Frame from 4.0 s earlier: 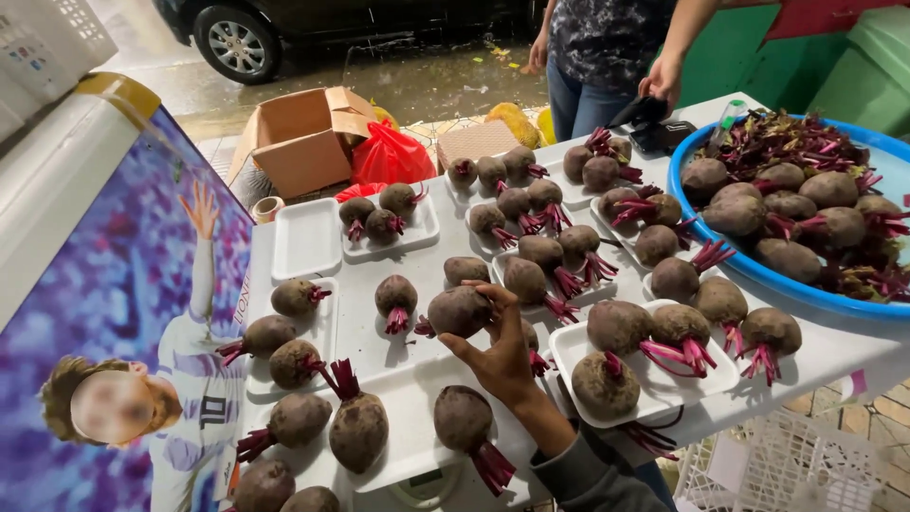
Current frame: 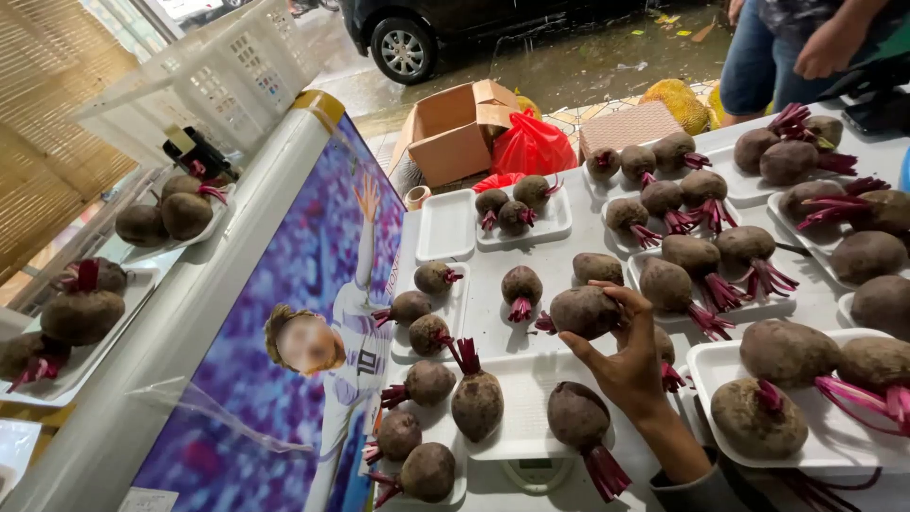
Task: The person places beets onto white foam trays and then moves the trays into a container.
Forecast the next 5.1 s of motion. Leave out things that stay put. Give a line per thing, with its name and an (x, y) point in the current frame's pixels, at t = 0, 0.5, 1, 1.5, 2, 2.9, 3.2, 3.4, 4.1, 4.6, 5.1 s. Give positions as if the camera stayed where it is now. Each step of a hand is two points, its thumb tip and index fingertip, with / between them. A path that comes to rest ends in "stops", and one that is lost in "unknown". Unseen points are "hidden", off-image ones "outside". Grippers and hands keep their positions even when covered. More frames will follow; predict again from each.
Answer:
round beet with short stems: (583, 311) (582, 312) (549, 307) (530, 320) (532, 338) (526, 351) stops
round beet with thick pink stems: (522, 287) (522, 287) (522, 287) (522, 287) (522, 287) (513, 289) (506, 324) (508, 366) (487, 399) stops
right hand: (563, 335)/(610, 290) (559, 335)/(605, 290) (556, 324)/(596, 286) (539, 325)/(559, 275) (546, 319)/(563, 290) (496, 298)/(513, 268) (490, 333)/(505, 300) (488, 374)/(512, 338) (504, 373)/(507, 339) outside outside

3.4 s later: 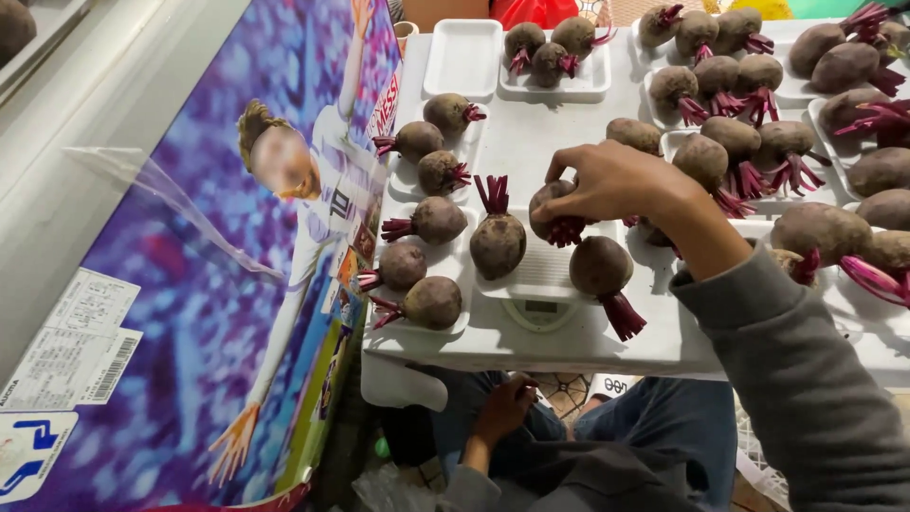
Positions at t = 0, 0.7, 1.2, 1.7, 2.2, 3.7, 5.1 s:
large round beet with long stems: (600, 266) (600, 266) (600, 266) (600, 266) (592, 281) (625, 317) (606, 294)
left hand: (533, 390)/(538, 387) (529, 395)/(535, 392) (524, 409)/(529, 404) (523, 409)/(527, 407) (530, 401)/(535, 401) (516, 393)/(521, 392) (483, 255)/(442, 204)
right hand: (534, 216)/(557, 186) (564, 214)/(569, 180) (636, 369)/(637, 383) (622, 370)/(627, 379) (575, 322)/(618, 259) (608, 341)/(631, 292) (587, 321)/(612, 283)

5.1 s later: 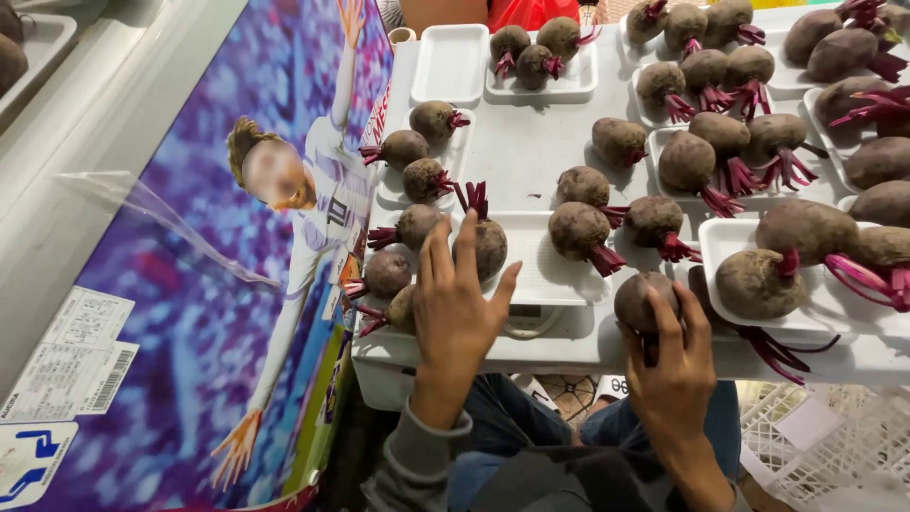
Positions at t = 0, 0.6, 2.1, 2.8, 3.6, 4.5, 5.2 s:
round beet with thick pink stems: (579, 230) (579, 230) (579, 230) (579, 230) (579, 230) (553, 222) (557, 229)
large round beet with long stems: (644, 302) (522, 263) (506, 237) (504, 240) (489, 246) (478, 249) (467, 261)
oval beet with forked stems: (483, 249) (471, 237) (503, 159) (519, 151) (513, 156) stops
left hand: (515, 265)/(472, 214) (498, 244)/(464, 205) (509, 156)/(498, 141) (531, 163)/(516, 135) (502, 244)/(482, 212) (510, 261)/(483, 213) (496, 261)/(473, 228)
right hand: (626, 330)/(653, 292) (515, 288)/(512, 251) (505, 269)/(498, 219) (508, 272)/(495, 219) (515, 281)/(513, 242) (546, 248)/(569, 201) (550, 256)/(583, 201)

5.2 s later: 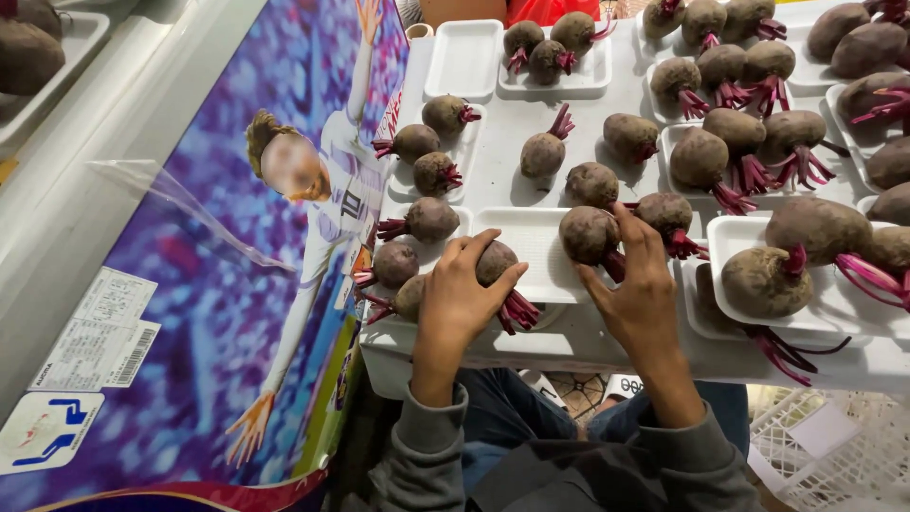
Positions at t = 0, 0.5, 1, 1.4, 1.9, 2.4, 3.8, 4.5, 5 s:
dark beet with red stems: (664, 216) (664, 216) (665, 219) (666, 222) (665, 209) (583, 175) (530, 225) (535, 241) (535, 241)
left hand: (523, 266)/(499, 231) (521, 255)/(494, 232) (522, 253)/(494, 234) (534, 263)/(501, 240) (525, 254)/(496, 236) (508, 252)/(481, 228) (554, 422)/(549, 415) (549, 414)/(548, 408) (538, 405)/(527, 417)
right hand: (579, 262)/(617, 206) (577, 259)/(619, 206) (628, 163)/(638, 140) (664, 200)/(668, 177) (663, 232)/(671, 191) (555, 211)/(573, 148) (513, 239)/(516, 194) (503, 247)/(511, 186) (611, 245)/(619, 223)

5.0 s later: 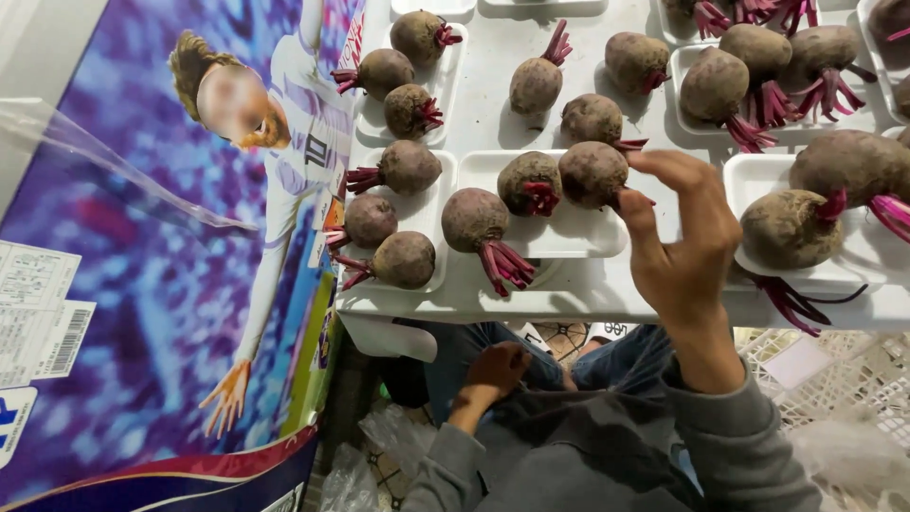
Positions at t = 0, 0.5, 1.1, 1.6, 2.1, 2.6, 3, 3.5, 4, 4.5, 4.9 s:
round beet with thick pink stems: (593, 174) (593, 174) (593, 174) (593, 174) (593, 174) (587, 180) (585, 170) (632, 229) (645, 222) (635, 222) (634, 219)
dark beet with red stems: (529, 183) (529, 183) (529, 183) (529, 183) (529, 183) (525, 199) (501, 209) (519, 204) stops
left hand: (528, 356)/(516, 368) (528, 360)/(526, 357) (529, 361)/(526, 359) (599, 425)/(601, 407) (590, 238)/(567, 159) (573, 234)/(557, 172) (542, 240)/(530, 205) (539, 243)/(536, 203) (548, 243)/(547, 196) (587, 73)/(582, 52) (626, 103)/(606, 54)
right hand: (626, 191)/(635, 164) (648, 247)/(675, 210) (654, 235)/(678, 201) (660, 244)/(680, 210) (664, 234)/(720, 185) (575, 218)/(600, 147) (561, 206)/(610, 143) (600, 253)/(664, 210) (626, 254)/(659, 199) (645, 248)/(646, 204) (631, 245)/(635, 196)

